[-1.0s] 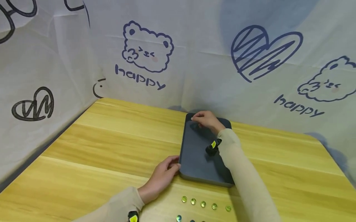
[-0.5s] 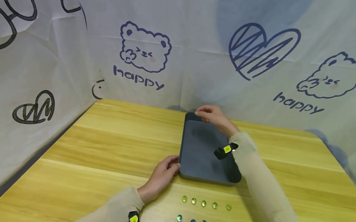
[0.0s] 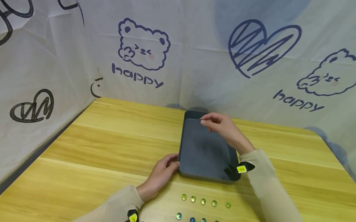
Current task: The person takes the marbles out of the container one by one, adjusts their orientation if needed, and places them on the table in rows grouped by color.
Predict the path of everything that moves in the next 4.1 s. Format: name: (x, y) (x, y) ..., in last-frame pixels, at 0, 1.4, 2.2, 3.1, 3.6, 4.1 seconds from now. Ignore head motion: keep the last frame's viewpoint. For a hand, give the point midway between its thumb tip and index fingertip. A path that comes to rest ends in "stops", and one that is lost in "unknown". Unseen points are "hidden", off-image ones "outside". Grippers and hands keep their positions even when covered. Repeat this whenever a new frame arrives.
blue glass marble: (201, 120) (219, 153) (233, 189) (233, 219) outside outside
right hand: (199, 121) (216, 151) (230, 184) (229, 214) (227, 218) (227, 219)

